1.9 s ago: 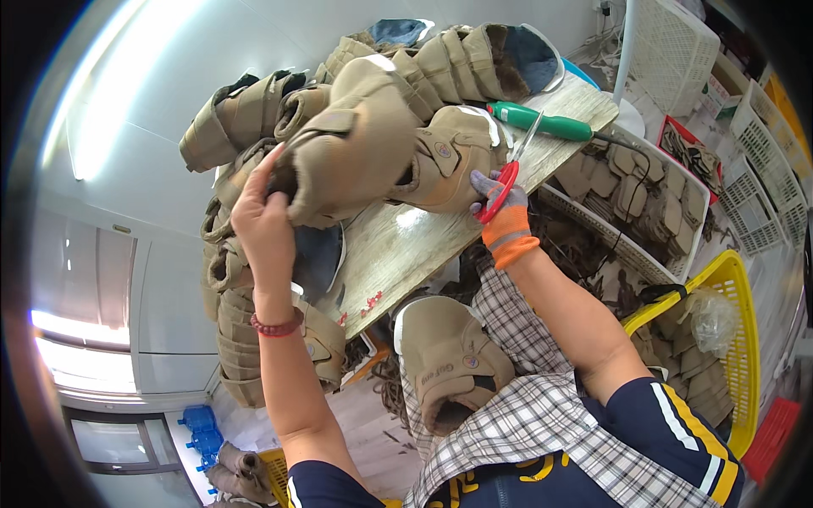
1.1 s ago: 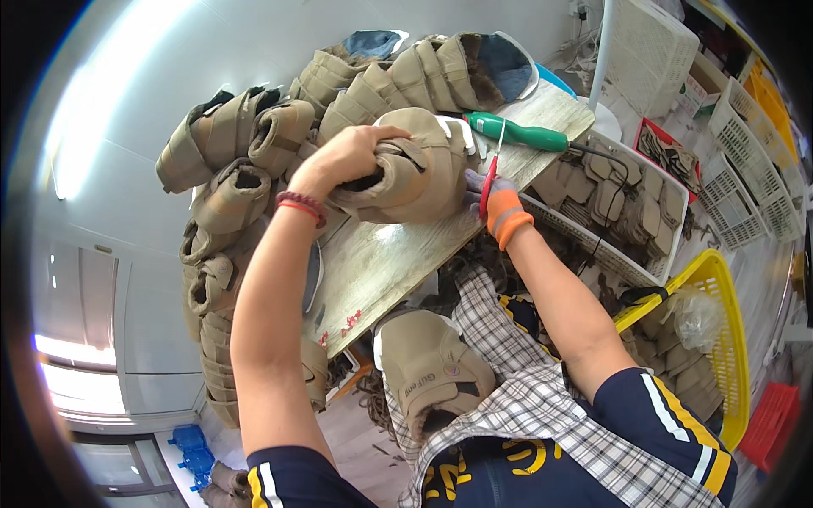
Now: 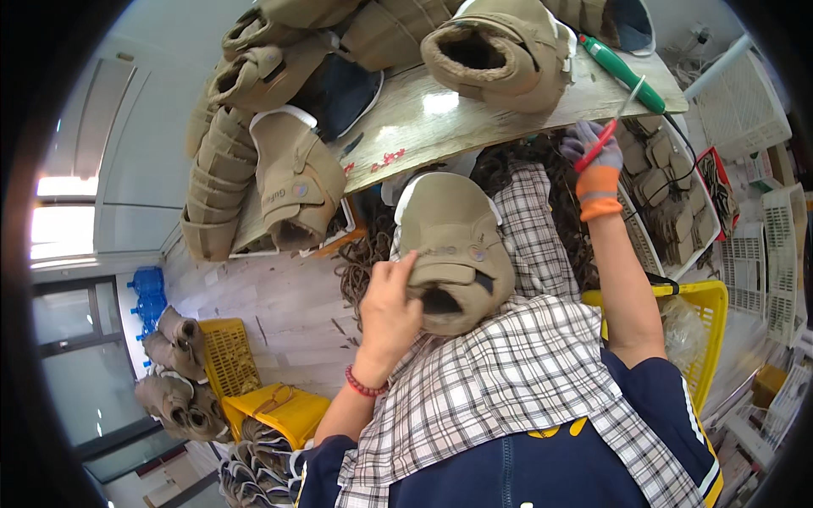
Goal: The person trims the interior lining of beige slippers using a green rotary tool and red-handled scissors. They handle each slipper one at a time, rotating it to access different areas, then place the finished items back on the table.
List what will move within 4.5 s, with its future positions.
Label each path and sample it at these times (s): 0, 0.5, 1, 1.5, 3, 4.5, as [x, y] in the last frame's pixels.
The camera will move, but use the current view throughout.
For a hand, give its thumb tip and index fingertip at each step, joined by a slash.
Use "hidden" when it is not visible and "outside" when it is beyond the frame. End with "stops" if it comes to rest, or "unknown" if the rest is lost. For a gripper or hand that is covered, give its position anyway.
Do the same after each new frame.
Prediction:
red-handled scissors: [610, 127] [591, 205] [577, 220] [603, 110] [546, 44] [564, 162]
stack of nested beige slippers: [536, 79] [536, 79] [536, 79] [536, 79] [482, 84] [468, 92]
beige slipper: [493, 57] [493, 57] [493, 57] hidden [479, 75] hidden
beige slipper: [451, 254] [421, 258] [378, 200] [502, 33] [449, 94] hidden
beige slipper: [296, 180] [296, 180] [296, 180] [296, 180] [385, 105] [395, 100]
left hand: [409, 290]/[408, 252] [360, 276]/[359, 258] [305, 242]/[300, 215] [445, 44]/outside [371, 94]/[393, 81] [346, 332]/[343, 331]
right hand: [581, 123]/[581, 121] [581, 206]/[562, 209] [569, 227]/[555, 231] [582, 110]/[586, 114] [516, 71]/[501, 52] [551, 173]/[544, 162]

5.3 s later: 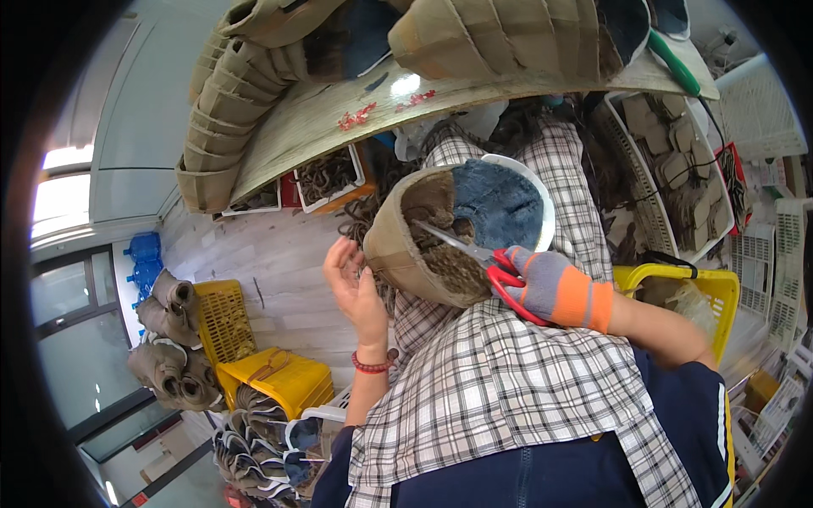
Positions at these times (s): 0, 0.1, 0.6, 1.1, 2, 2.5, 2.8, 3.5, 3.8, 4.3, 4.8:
red-handled scissors: [489, 259] [483, 262] [475, 210] [484, 216] [539, 206] [614, 177] [716, 71] [617, 40] [634, 61] [643, 63] [659, 78]
beige slipper: [455, 231] [455, 230] [438, 233] [446, 245] [447, 231] [550, 171] [694, 89] [621, 46] [632, 51] stops
beige slipper: [273, 18] [273, 18] [273, 18] [273, 18] [273, 18] [273, 18] [273, 18] [273, 18] [283, 16] [256, 5] [183, 107]
left hand: [370, 267]/[361, 246] [364, 267]/[357, 242] [368, 264]/[384, 254] [371, 272]/[385, 259] [333, 260]/[357, 266] [494, 180]/[500, 148] [360, 75]/[377, 69] [391, 38]/[381, 42] [273, 29]/[247, 32] [236, 16]/[213, 24] [102, 162]/[116, 155]
right hand: [498, 285]/[507, 266] [497, 291]/[507, 270] [492, 222]/[499, 204] [502, 225]/[508, 208] [545, 234]/[554, 205] [566, 208]/[569, 157] [676, 54]/[688, 51] [593, 33]/[590, 27] [625, 59]/[614, 51] [628, 61]/[626, 67] [652, 73]/[645, 70]

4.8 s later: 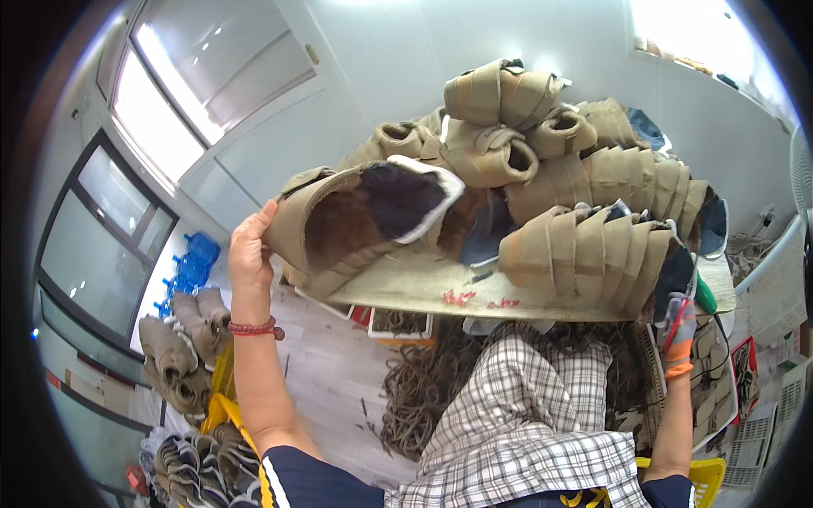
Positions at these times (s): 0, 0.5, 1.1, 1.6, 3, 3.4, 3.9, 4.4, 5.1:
red-handled scissors: [683, 305] [584, 384] [536, 417] [547, 424] [527, 416] [507, 440] [541, 416] [632, 390] [691, 380]
beige slipper: [356, 218] [503, 413] [502, 412] [507, 414] [504, 413] [503, 411] [502, 409] [569, 384] [620, 400]
left hand: [278, 203]/[288, 206] [440, 377]/[452, 380] [439, 399]/[455, 399] [443, 402]/[455, 408] [432, 399]/[448, 412] [432, 400]/[451, 411] [430, 398]/[451, 407] [500, 393]/[525, 393] [564, 417]/[581, 412]
right hand: [678, 301]/[675, 298] [596, 395]/[599, 376] [549, 426]/[552, 408] [558, 437]/[565, 419] [517, 441]/[551, 424] [512, 447]/[540, 440] [532, 438]/[560, 427] [586, 420]/[586, 375] [663, 403]/[651, 371]

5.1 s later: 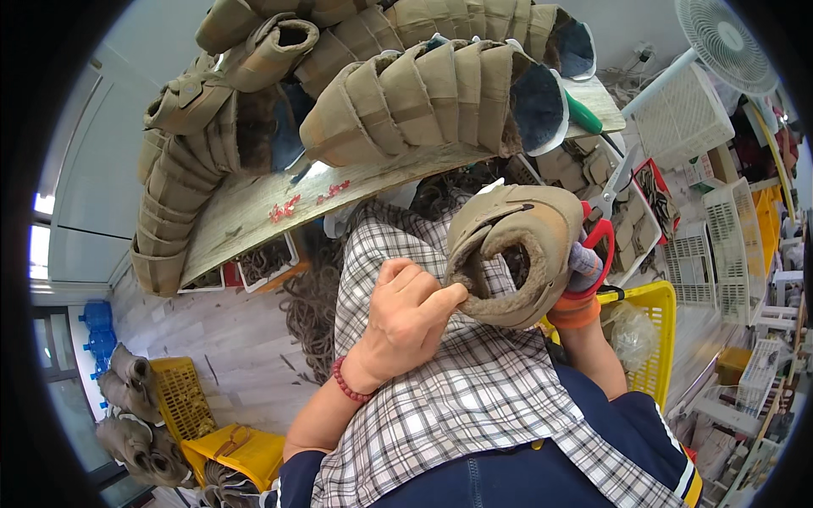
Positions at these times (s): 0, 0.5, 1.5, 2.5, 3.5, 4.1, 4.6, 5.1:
red-handled scissors: [602, 210] [619, 124] [575, 143] [520, 192] [439, 251] [409, 286] [394, 289] [436, 265]
beige slipper: [514, 254] [617, 151] [540, 116] stops
beige slipper: [188, 102] [188, 102] [185, 104] [282, 246] [365, 281] [375, 293] [373, 295] [379, 292]
left hand: [447, 302]/[463, 290] [363, 115]/[357, 91] [176, 113]/[161, 115] [221, 301]/[228, 312] [287, 297]/[294, 304] [307, 289]/[322, 293] [311, 290]/[320, 301] [307, 298]/[321, 299]
right hand: [574, 246]/[542, 210] [585, 121]/[602, 119] [571, 135]/[549, 130] [502, 214]/[486, 195] [451, 273]/[455, 242] [434, 293]/[432, 269] [420, 294]/[419, 274] [448, 280]/[450, 256]

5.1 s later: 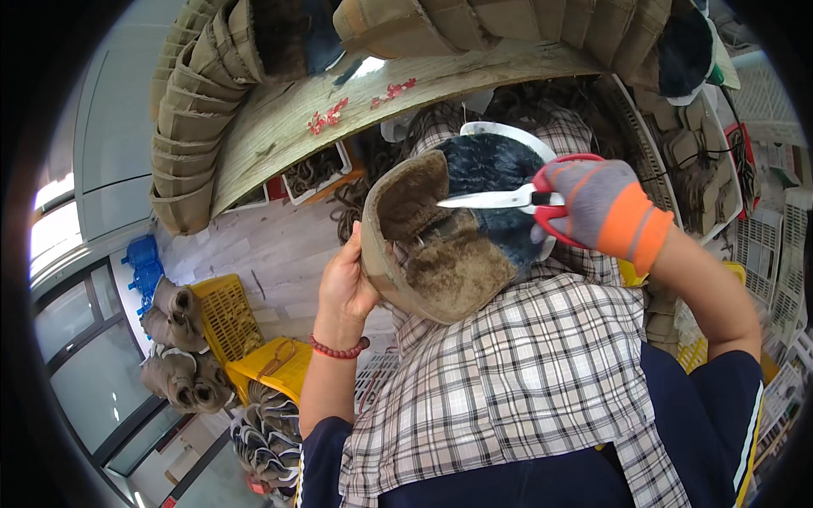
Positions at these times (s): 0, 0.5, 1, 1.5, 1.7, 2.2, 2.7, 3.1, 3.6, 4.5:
red-handled scissors: [527, 198] [642, 237] [693, 38] [666, 40] [686, 74] [691, 87] [709, 107] [710, 137] [706, 182] [780, 234]
stack of nested beige slippers: [521, 23] [521, 23] outside outside [528, 1] outside stops
beige slipper: [451, 226] [653, 187] [709, 55] [685, 23] [692, 57] stops
beige slipper: outside outside outside outside outside hidden [351, 134] [437, 177] [476, 185] [705, 208]
left hand: [357, 226]/[375, 229] [513, 175]/[525, 175] [335, 35]/[347, 33] [341, 29]/[351, 33] outside unknown
right hand: [540, 220]/[546, 190] [574, 259]/[590, 191] [651, 28]/[658, 16] [640, 25]/[645, 20] [689, 75]/[680, 66] [679, 85]/[675, 77] [703, 106]/[688, 86] [668, 140]/[671, 117] [657, 191]/[662, 165] [751, 232]/[757, 192]

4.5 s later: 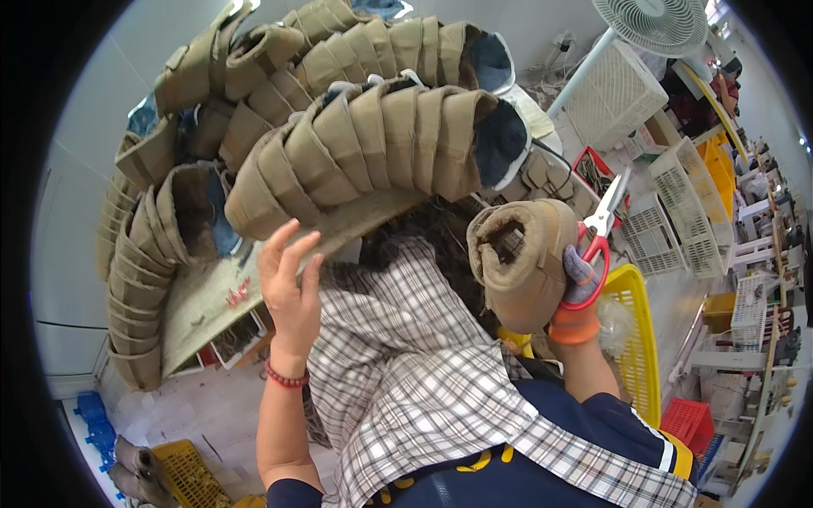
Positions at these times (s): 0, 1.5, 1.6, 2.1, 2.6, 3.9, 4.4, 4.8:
red-handled scissors: [600, 229] [526, 171] [523, 168] [516, 200] [406, 324] [409, 333] [401, 336] [402, 341]
beige slipper: [523, 260] [509, 151] stops
beige slipper: [147, 142] [105, 149] [79, 179] [273, 366] [365, 370] [368, 352] stops
left hand: [316, 256]/[315, 235] [98, 195]/[95, 189] [79, 243]/[74, 235] [264, 440]/[253, 426] [333, 429]/[334, 418] [334, 409]/[333, 394] [338, 407]/[337, 392] [342, 410]/[344, 394]
right hand: [566, 251]/[564, 216] [518, 175]/[515, 165] [514, 171]/[505, 166] [507, 212]/[489, 201] [426, 331]/[430, 319] [440, 332]/[441, 321] [433, 338]/[432, 324] [432, 343]/[436, 332]

